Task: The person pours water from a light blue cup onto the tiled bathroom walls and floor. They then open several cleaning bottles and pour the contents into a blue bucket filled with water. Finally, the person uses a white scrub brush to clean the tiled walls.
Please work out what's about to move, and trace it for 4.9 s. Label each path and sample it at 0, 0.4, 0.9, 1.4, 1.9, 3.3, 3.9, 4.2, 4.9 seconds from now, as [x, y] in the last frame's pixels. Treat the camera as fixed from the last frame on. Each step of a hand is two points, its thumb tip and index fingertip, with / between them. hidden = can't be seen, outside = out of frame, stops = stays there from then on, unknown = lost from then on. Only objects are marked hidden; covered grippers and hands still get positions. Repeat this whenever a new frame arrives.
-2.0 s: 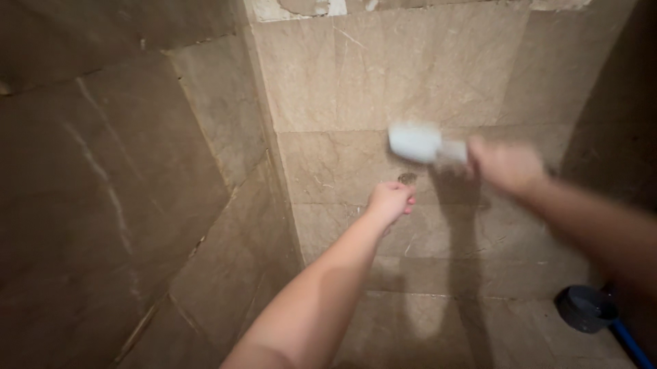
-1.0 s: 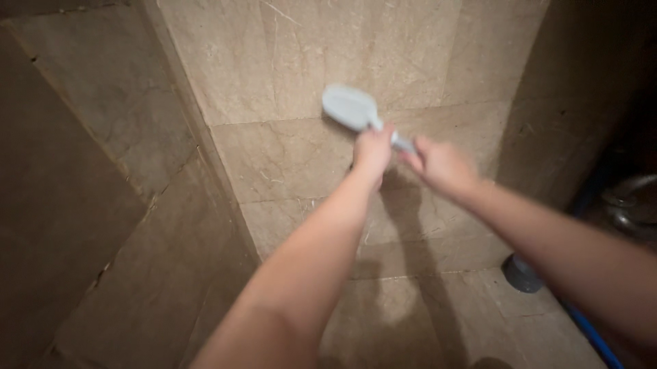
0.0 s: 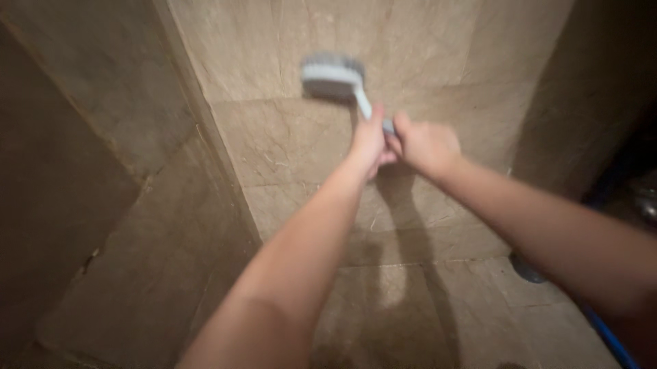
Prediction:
white scrub brush: [352, 88] [349, 158] [358, 139] [325, 73] [299, 83] [273, 123] [308, 132] [334, 211] [385, 181]
left hand: [377, 108]/[390, 119] [375, 155]/[393, 169] [384, 152]/[389, 164] [350, 96]/[346, 109] [330, 114]/[326, 121] [307, 137]/[315, 148] [347, 152]/[352, 162] [364, 210]/[371, 216] [400, 208]/[403, 219]
right hand: [385, 137]/[403, 130] [388, 186]/[400, 179] [387, 178]/[397, 184] [350, 131]/[354, 130] [325, 139]/[326, 134] [316, 159]/[323, 158] [352, 169]/[362, 163] [365, 233]/[369, 227] [414, 208]/[440, 202]

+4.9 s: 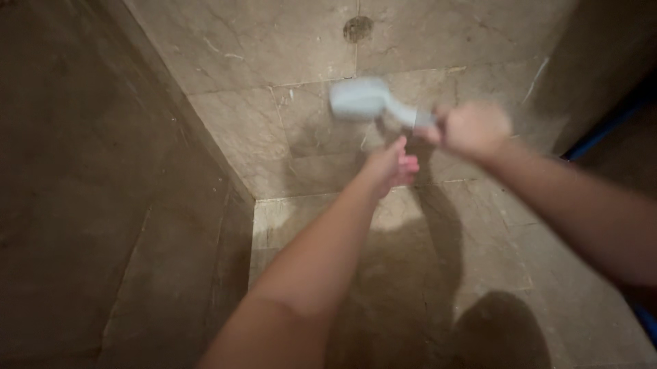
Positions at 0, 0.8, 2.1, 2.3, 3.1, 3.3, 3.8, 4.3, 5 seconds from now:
white scrub brush: [384, 105] outside [438, 79] [441, 100] [529, 26] [466, 121] [485, 118] [486, 119] [439, 133]
left hand: [401, 137]/[404, 150] [406, 162]/[410, 164] [408, 159]/[411, 161] [409, 159]/[412, 162] [408, 183]/[411, 187] [411, 180]/[415, 186] [410, 187]/[413, 191] [407, 199]/[409, 202] [395, 209]/[399, 213]
right hand: [418, 133]/[447, 125] [480, 41]/[512, 37] [440, 125]/[433, 141] [445, 141]/[434, 159] [527, 57]/[483, 76] [471, 144]/[446, 171] [496, 133]/[466, 162] [497, 131]/[460, 156] [450, 152]/[418, 165]

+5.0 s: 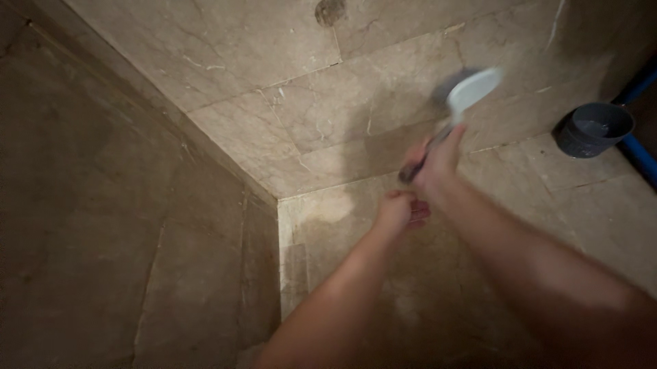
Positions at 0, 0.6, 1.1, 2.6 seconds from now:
white scrub brush: [458, 107] [470, 62] [463, 40] [338, 87]
left hand: [412, 193]/[416, 196] [392, 199]/[396, 199] [387, 195]/[394, 193] [332, 133]/[342, 130]
right hand: [471, 127]/[435, 144] [482, 101]/[474, 118] [490, 76]/[503, 74] [377, 116]/[402, 101]

